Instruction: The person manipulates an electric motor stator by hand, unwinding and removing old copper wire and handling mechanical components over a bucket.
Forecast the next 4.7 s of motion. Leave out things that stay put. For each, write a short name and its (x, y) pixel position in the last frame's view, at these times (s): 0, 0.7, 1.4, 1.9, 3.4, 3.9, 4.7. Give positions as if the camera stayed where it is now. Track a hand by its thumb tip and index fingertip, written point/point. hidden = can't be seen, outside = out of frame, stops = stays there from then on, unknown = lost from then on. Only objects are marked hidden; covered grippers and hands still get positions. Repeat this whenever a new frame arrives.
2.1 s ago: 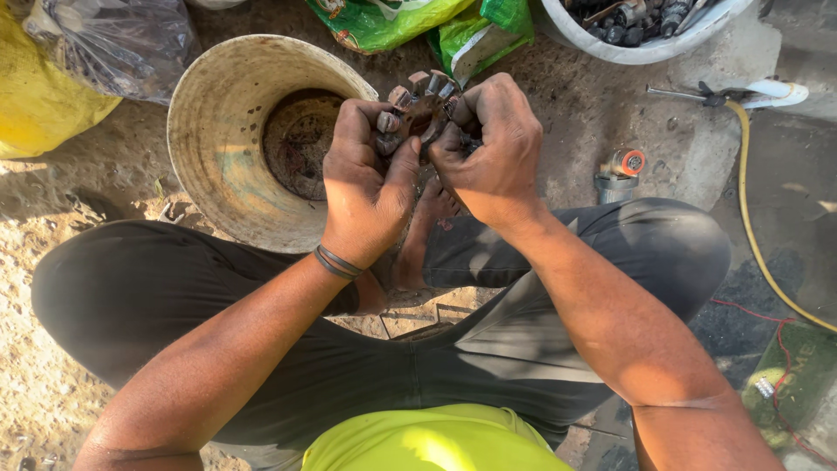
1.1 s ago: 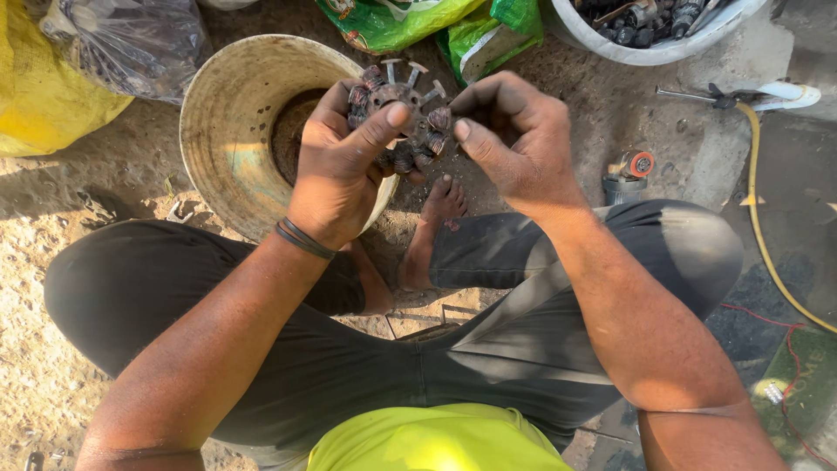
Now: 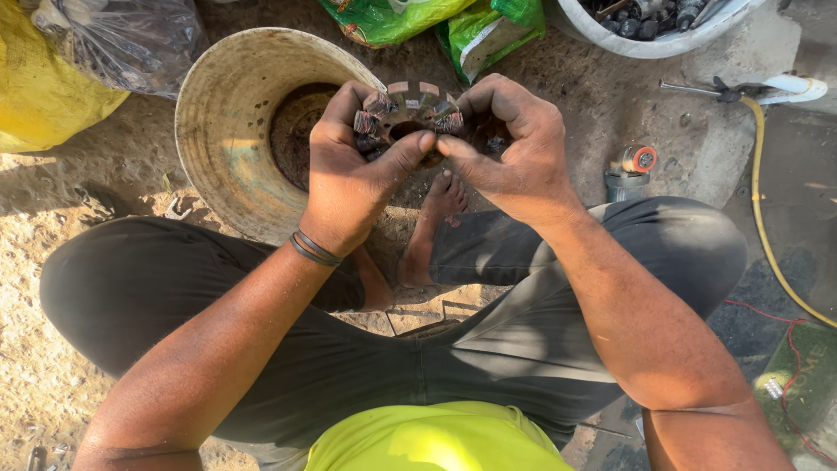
motor stator with copper windings: (408, 120) (442, 151) (426, 123) (428, 126) (655, 127) (592, 83) (601, 67)
left hand: (429, 139)/(402, 114) (440, 179)/(417, 160) (426, 147)/(419, 82) (421, 147)/(423, 98) unknown
right hand: (443, 144)/(458, 127) (480, 129)/(470, 105) (481, 123)/(487, 96) (464, 144)/(468, 119) (638, 138)/(649, 136) (588, 90)/(595, 83) (601, 30)/(584, 31)

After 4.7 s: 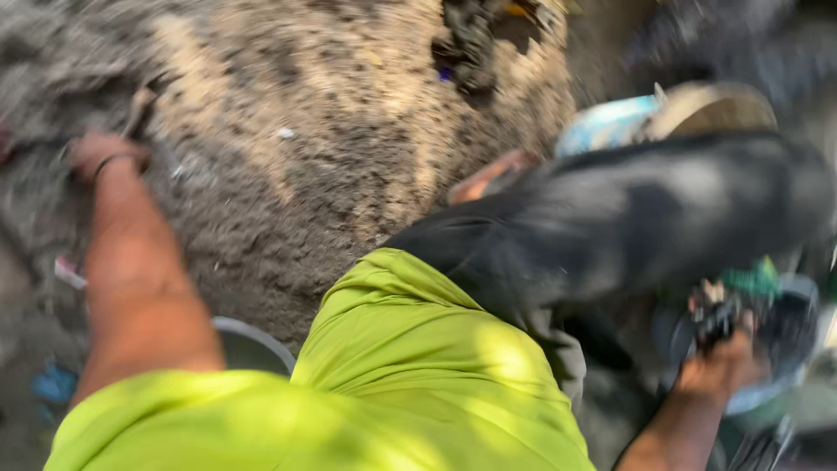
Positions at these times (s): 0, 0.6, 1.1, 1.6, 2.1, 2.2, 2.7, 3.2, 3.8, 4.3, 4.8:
motor stator with copper windings: (714, 317) (810, 338) outside outside outside outside outside outside outside outside outside
orange-handled scissors: (29, 145) (221, 98) (396, 149) (607, 211) outside outside (802, 261) (698, 214) (717, 276) outside (786, 270)
dirty cream plastic bucket: (680, 118) (680, 118) (680, 118) (680, 118) (680, 118) (680, 118) (680, 118) (711, 143) (732, 219) outside outside
left hand: (151, 152)/(82, 130) (334, 90)/(319, 93) (343, 73)/(340, 69) (799, 141)/(798, 143) outside outside outside outside outside outside outside
right hand: (749, 307)/(737, 296) outside/(836, 358) unknown

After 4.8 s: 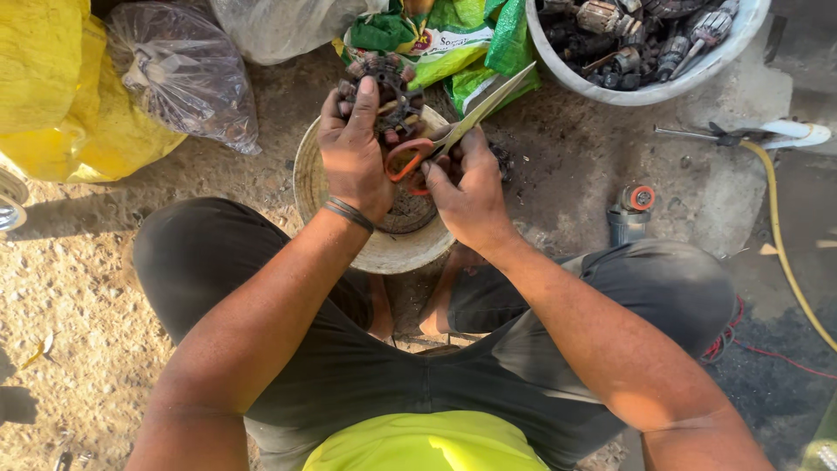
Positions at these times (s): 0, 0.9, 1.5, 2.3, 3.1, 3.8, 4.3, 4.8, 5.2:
motor stator with copper windings: (379, 99) (382, 108) (393, 120) (401, 130) (406, 129) (408, 130) (406, 130) (410, 133) (416, 136)
orange-handled scissors: (451, 136) (554, 120) (552, 153) (555, 132) (549, 131) (552, 126) (546, 134) (552, 133) (569, 138)
left hand: (363, 82)/(371, 80) (388, 102)/(385, 78) (398, 114)/(395, 91) (412, 127)/(402, 103) (428, 129)/(410, 117) (418, 124)/(413, 110) (419, 123)/(410, 117) (414, 119)/(411, 107) (428, 132)/(417, 118)
right hand: (428, 166)/(433, 136) (541, 124)/(526, 81) (501, 139)/(505, 129) (505, 123)/(509, 120) (494, 129)/(499, 121) (500, 127)/(510, 124) (489, 132)/(499, 126) (492, 131)/(506, 129) (503, 133)/(519, 140)

